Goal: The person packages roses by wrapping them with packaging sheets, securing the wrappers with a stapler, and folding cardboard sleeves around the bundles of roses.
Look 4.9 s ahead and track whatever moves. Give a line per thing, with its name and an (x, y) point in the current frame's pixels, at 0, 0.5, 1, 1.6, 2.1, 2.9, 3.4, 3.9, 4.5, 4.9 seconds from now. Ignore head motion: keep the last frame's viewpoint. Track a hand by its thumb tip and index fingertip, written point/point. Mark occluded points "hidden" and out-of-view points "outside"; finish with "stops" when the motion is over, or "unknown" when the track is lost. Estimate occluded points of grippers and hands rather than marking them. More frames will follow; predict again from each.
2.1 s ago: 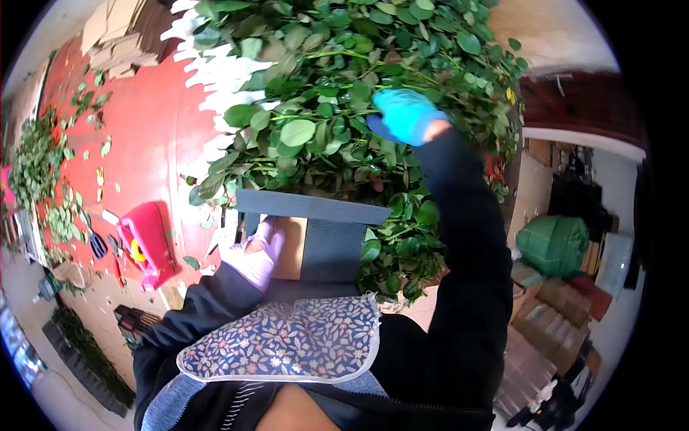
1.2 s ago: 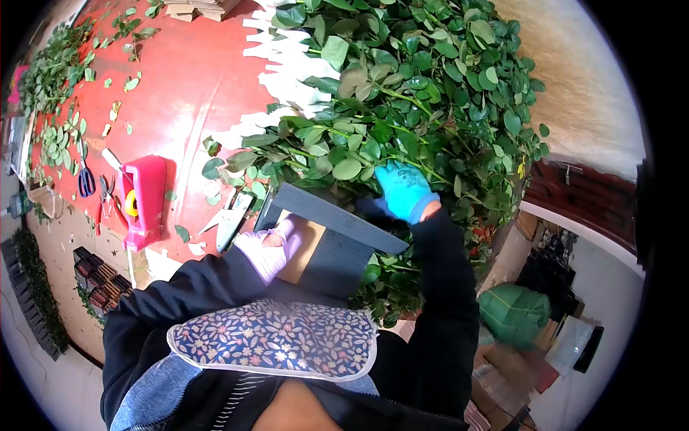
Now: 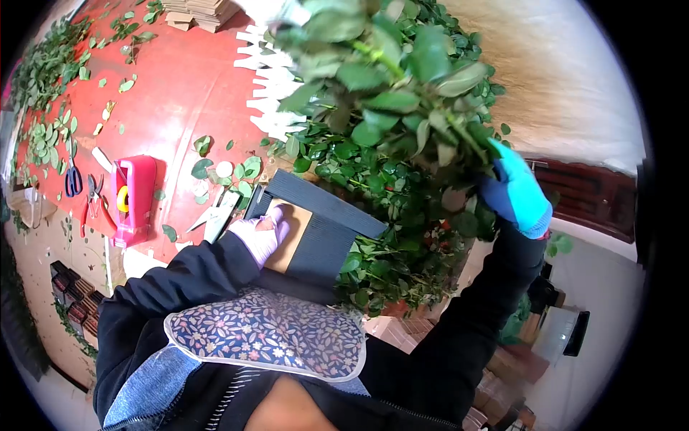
bunch of leafy roses with white nets: (415, 92) (392, 90) hidden hidden hidden hidden hidden hidden hidden hidden
leafy pale pink rose: hidden (390, 87) (447, 117) (349, 282) (344, 293) (344, 293) (344, 293) (344, 293) hidden hidden
leafy pale pink rose: hidden hidden hidden hidden hidden (494, 123) (391, 236) (345, 276) (350, 283) (350, 283)
leafy pale pink rose: hidden hidden hidden hidden hidden hidden hidden (360, 169) (360, 169) (372, 140)
white mesh bud sleeve: hidden hidden hidden hidden hidden (423, 7) (296, 187) (269, 242) hidden hidden
white mesh bud sleeve: hidden hidden (250, 5) (259, 254) (259, 262) (259, 262) (259, 262) (259, 262) hidden hidden
left hand: (284, 226)/(282, 230) (267, 246)/(278, 218) (266, 249)/(290, 220) (264, 249)/(285, 224) (264, 265)/(290, 217) (264, 264)/(287, 218) (258, 263)/(288, 216) (259, 257)/(286, 213) (260, 271)/(276, 244) (266, 267)/(276, 246)
right hand: (478, 173)/(477, 135) (419, 123)/(425, 112) (491, 191)/(504, 169) (386, 303)/(380, 300) (424, 256)/(433, 246) (505, 174)/(511, 157) (443, 266)/(445, 255) (379, 292)/(373, 281) (399, 250)/(406, 235) (393, 168)/(396, 158)

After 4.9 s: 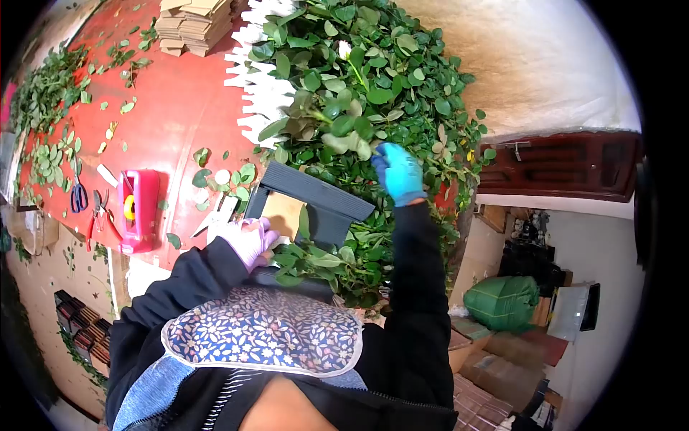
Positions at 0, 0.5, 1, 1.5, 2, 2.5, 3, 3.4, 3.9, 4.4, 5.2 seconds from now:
leafy pale pink rose: (350, 131) (340, 237) (343, 254) (339, 252) (339, 252) (339, 252) (339, 252) (339, 252) (339, 252) hidden hidden
leafy pale pink rose: hidden hidden hidden hidden (346, 106) (347, 99) (566, 187) (340, 229) (336, 234) (338, 240) (338, 240)
rose with small bare bud: (371, 95) (371, 95) (371, 95) (371, 95) (371, 95) (371, 95) (371, 95) (371, 95) (371, 95) (371, 95) (353, 148)
white mesh bud sleeve: hidden (257, 219) (274, 225) (277, 229) (277, 229) (277, 229) (277, 229) hidden hidden hidden hidden
left hand: (265, 259)/(273, 238) (275, 249)/(281, 229) (261, 253)/(276, 231) (258, 266)/(277, 241) (264, 261)/(277, 238) (265, 263)/(276, 237) (263, 256)/(279, 230) (263, 259)/(277, 236) (261, 256)/(278, 235) (261, 251)/(282, 224) (266, 252)/(287, 226)
right hand: (375, 158)/(377, 149) (388, 253)/(384, 240) (370, 263)/(367, 257) (394, 258)/(394, 247) (338, 110)/(337, 102) (334, 106)/(332, 103) (589, 210)/(591, 177) (332, 235)/(327, 221) (335, 243)/(326, 226) (391, 158)/(401, 155) (338, 159)/(336, 157)

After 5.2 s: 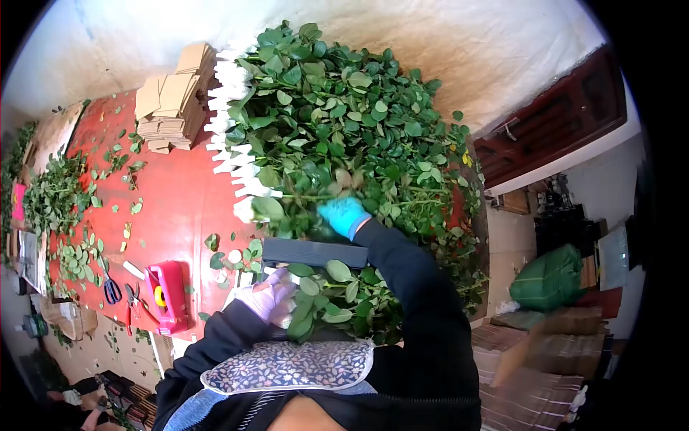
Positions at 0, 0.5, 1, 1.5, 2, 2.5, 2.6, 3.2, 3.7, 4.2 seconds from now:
rose with small bare bud: (339, 199) (325, 229) stops
leafy pale pink rose: hidden (312, 85) (317, 87) (364, 130) (592, 138) (360, 261) (360, 270) (339, 280) (340, 285) (347, 287)
white mesh bud sleeve: hidden hidden hidden (275, 166) (278, 210) (282, 259) (287, 269) (283, 275) (289, 283) (295, 284)
right hand: (328, 213)/(327, 211) (306, 92)/(308, 77) (318, 94)/(314, 82) (356, 128)/(351, 115) (611, 163)/(609, 140) (393, 275)/(379, 261) (384, 283)/(369, 270) (316, 296)/(320, 279) (309, 299)/(299, 277) (329, 299)/(323, 276)

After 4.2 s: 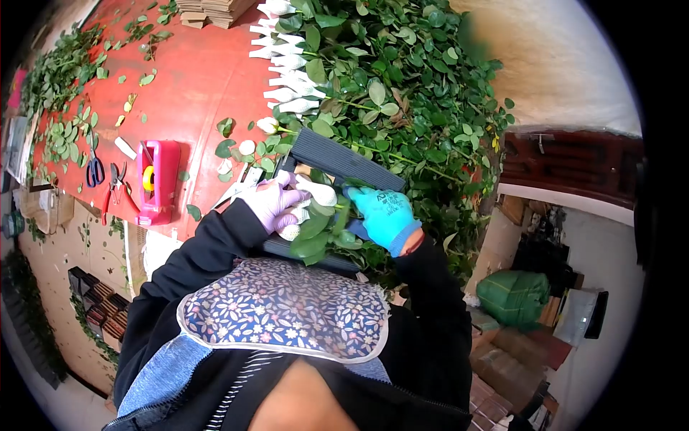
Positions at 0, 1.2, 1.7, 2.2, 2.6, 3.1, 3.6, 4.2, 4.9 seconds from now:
leafy pale pink rose: hidden (353, 227) (353, 227) (348, 219) (344, 220) (344, 213) (374, 215) (355, 208) (355, 198)
leafy pale pink rose: (375, 213) (359, 215) (355, 215) (357, 209) (352, 211) (353, 209) hidden hidden hidden
white mesh bud sleeve: (318, 193) (236, 174) (262, 205) (253, 212) (245, 219) (245, 213) hidden hidden hidden
white mesh bud sleeve: hidden (293, 196) (293, 196) (296, 195) (283, 193) (277, 187) hidden hidden hidden
left hand: (292, 218)/(307, 197) (226, 168)/(225, 168) (268, 161)/(262, 165) (290, 191)/(289, 191) (263, 182)/(261, 186) (245, 170)/(244, 175) (152, 268)/(149, 253) (285, 218)/(275, 208) (268, 212)/(259, 212)
right hand: (350, 221)/(350, 193) (349, 210)/(343, 192) (348, 212)/(342, 190) (345, 216)/(342, 192) (344, 215)/(341, 192) (338, 213)/(339, 197) (377, 231)/(359, 196) (359, 229)/(356, 182) (328, 235)/(327, 231)

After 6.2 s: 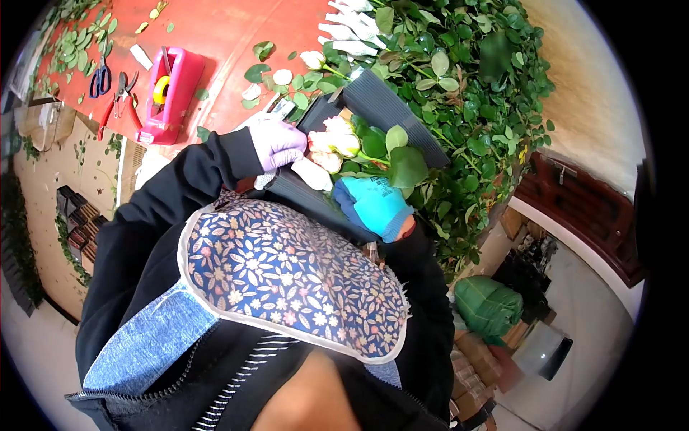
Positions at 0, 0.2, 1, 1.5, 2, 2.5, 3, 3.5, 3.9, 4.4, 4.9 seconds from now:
leafy pale pink rose: (361, 196) (359, 195) (360, 199) (364, 201) (364, 210) stops
leafy pale pink rose: (377, 178) (377, 178) (377, 178) (377, 178) (372, 191) (368, 197) (368, 198) (368, 198) hidden hidden hidden
leafy pale pink rose: (398, 165) (398, 165) (398, 165) (398, 165) (398, 165) (398, 165) (398, 165) (398, 165) (398, 165) (404, 169) (393, 213)
leafy pale pink rose: hidden hidden hidden hidden hidden hidden (377, 180) (377, 177) (373, 183) (386, 179) (400, 174)
white mesh bud sleeve: (265, 178) (246, 173) hidden hidden hidden hidden hidden hidden hidden hidden hidden
left hand: (303, 162)/(296, 158) (280, 144)/(273, 146) (175, 184)/(168, 186) (265, 169)/(288, 167) (301, 184)/(318, 187) (320, 187)/(338, 183) (319, 185)/(334, 179) (319, 183)/(338, 180) (322, 185)/(348, 171) (324, 186)/(343, 171) (321, 186)/(344, 167)
right hand: (338, 193)/(344, 192) (341, 192)/(346, 190) (343, 190)/(346, 191) (352, 195)/(351, 193) (354, 177)/(360, 173) (345, 181)/(348, 179) (354, 167)/(354, 166) (360, 171)/(362, 170) (354, 171)/(353, 171) (389, 171)/(396, 162) (380, 200)/(384, 194)

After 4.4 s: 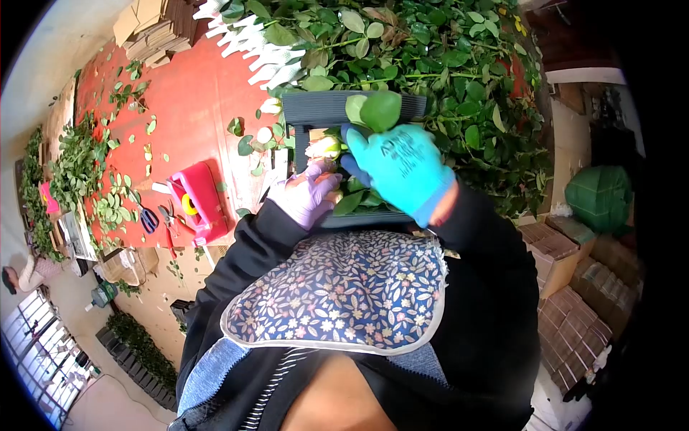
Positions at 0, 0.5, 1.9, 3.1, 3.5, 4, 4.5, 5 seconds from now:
leafy pale pink rose: (388, 140) (407, 185) (397, 201) (412, 142) (390, 127) (394, 135) (385, 145) (385, 145)
left hand: (333, 203)/(339, 180) (331, 203)/(336, 178) (328, 206)/(334, 165) (323, 200)/(320, 177) (321, 203)/(326, 169) (324, 204)/(328, 161) (331, 207)/(330, 144) (331, 208)/(334, 143)
right hand: (363, 158)/(365, 144) (375, 187)/(381, 176) (353, 154)/(352, 151) (377, 163)/(366, 151) (344, 140)/(342, 129) (351, 142)/(347, 132) (401, 144)/(391, 119) (459, 135)/(460, 127)

